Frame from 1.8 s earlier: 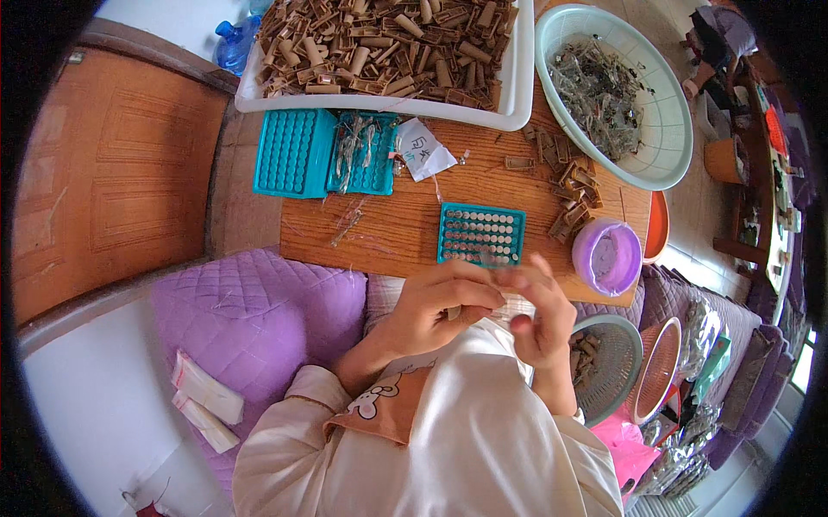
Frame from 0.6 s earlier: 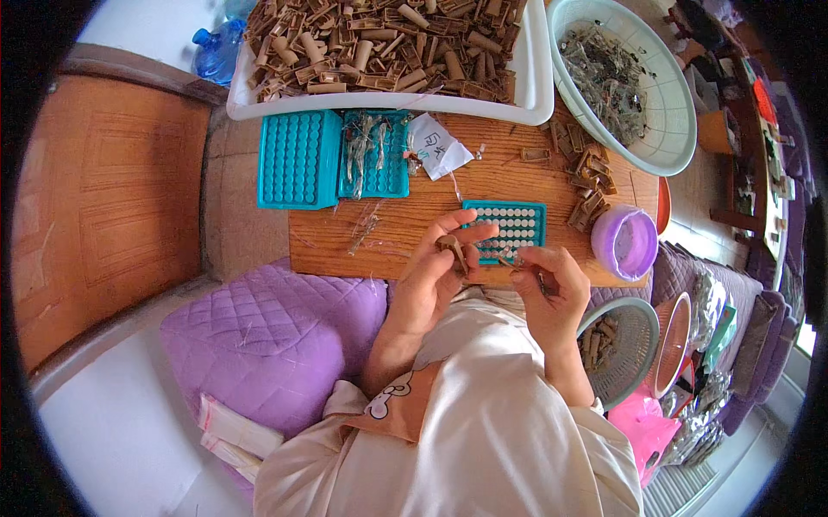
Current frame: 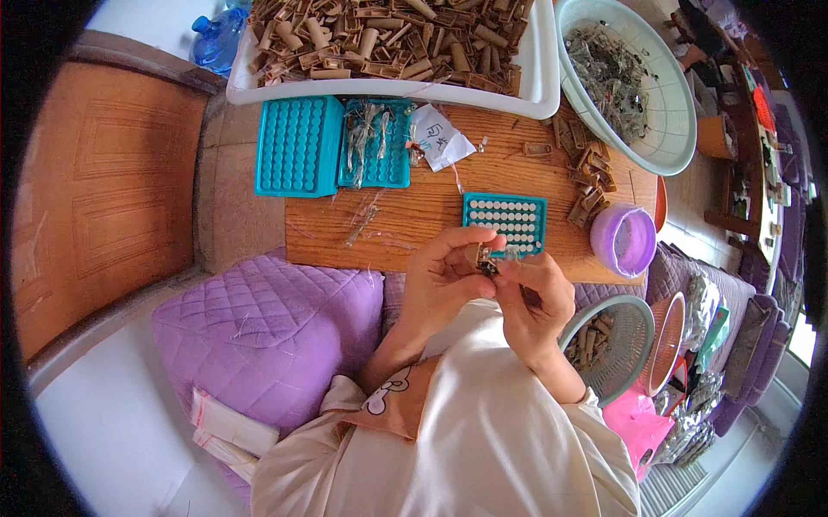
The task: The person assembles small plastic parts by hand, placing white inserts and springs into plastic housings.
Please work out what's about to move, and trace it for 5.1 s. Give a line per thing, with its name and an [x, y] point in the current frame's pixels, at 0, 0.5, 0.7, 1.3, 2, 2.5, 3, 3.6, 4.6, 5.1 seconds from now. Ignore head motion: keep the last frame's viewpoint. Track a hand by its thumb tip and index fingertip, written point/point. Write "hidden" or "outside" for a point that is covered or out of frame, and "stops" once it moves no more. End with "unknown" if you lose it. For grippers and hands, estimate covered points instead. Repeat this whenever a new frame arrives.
brown plastic housing half: [480, 258] [480, 257] [479, 256] [464, 235] [462, 221] [473, 229] [480, 239] [490, 252] [483, 247] [481, 244]
small wired spring component: [494, 264] [490, 262] [486, 260] [476, 246] [465, 222] [474, 231] [481, 237] [491, 244] [484, 239] [482, 239]
left hand: [495, 291]/[487, 228] [490, 283]/[492, 232] [486, 281]/[485, 233] [466, 241]/[463, 203] [458, 221]/[454, 198] [472, 226]/[473, 204] [478, 232]/[484, 213] [494, 249]/[500, 231] [485, 238]/[494, 229] [487, 246]/[494, 233]
right hand: [496, 275]/[502, 264] [495, 268]/[507, 266] [494, 268]/[504, 266] [490, 261]/[493, 243] [478, 238]/[488, 203] [528, 240]/[535, 221] [542, 249]/[545, 237] [502, 257]/[506, 249] [544, 217]/[550, 212] [511, 250]/[510, 237]

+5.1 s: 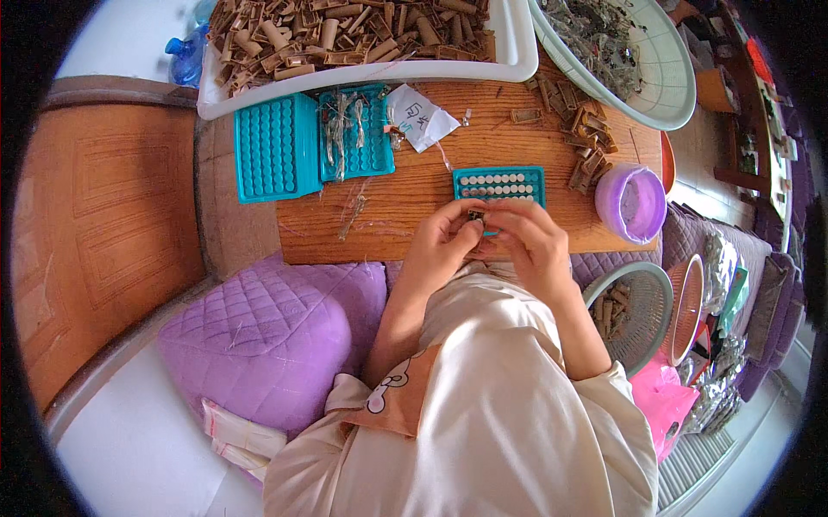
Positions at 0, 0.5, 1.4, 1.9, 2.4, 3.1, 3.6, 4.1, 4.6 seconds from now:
brown plastic housing half: [475, 222] [469, 227] [485, 224] [502, 229] [506, 245] [473, 220] [462, 204] [465, 212] [473, 219]
brown plastic housing cover half: hidden hidden hidden hidden hidden [541, 118] [497, 206] [481, 213] [490, 221]
small wired spring component: [475, 217] [470, 218] [487, 221] [504, 229] [506, 245] [475, 212] [464, 203] hidden hidden
left hand: [480, 224]/[488, 210] [473, 217]/[485, 209] [494, 233]/[495, 207] [503, 244]/[505, 216] [505, 258]/[509, 235] [466, 211]/[480, 190] [456, 209]/[456, 176] [473, 230]/[464, 188] [480, 236]/[476, 194]
right hand: [508, 226]/[503, 212] [538, 190]/[539, 182] [503, 232]/[509, 227] [514, 232]/[522, 227] [517, 254]/[520, 228] [549, 130]/[551, 120] [511, 213]/[504, 192] [491, 233]/[493, 211] [500, 239]/[506, 217]

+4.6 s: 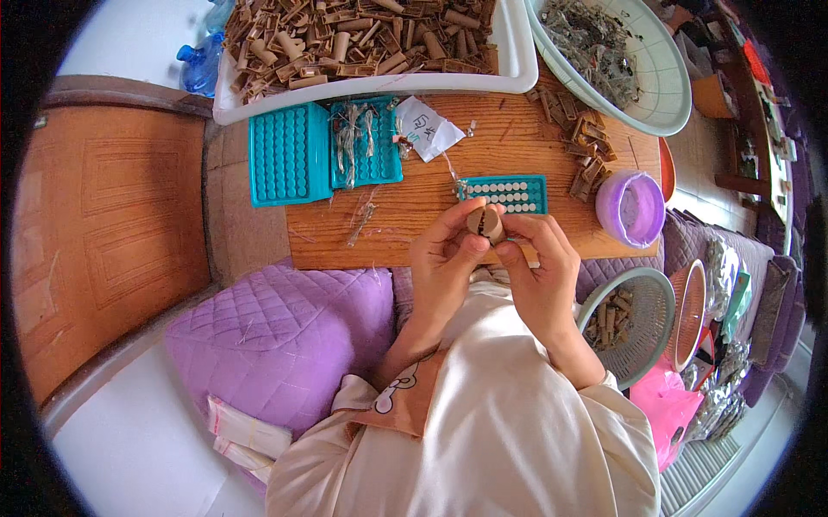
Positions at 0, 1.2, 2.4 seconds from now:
brown plastic housing half: [477, 222] [484, 238] [504, 254]
brown plastic housing cover half: [493, 225] [489, 228] [512, 249]
left hand: [484, 238]/[480, 199] [478, 245]/[501, 220] [513, 269]/[515, 231]
right hand: [503, 242]/[509, 221] [630, 202]/[629, 201] [633, 208]/[633, 204]

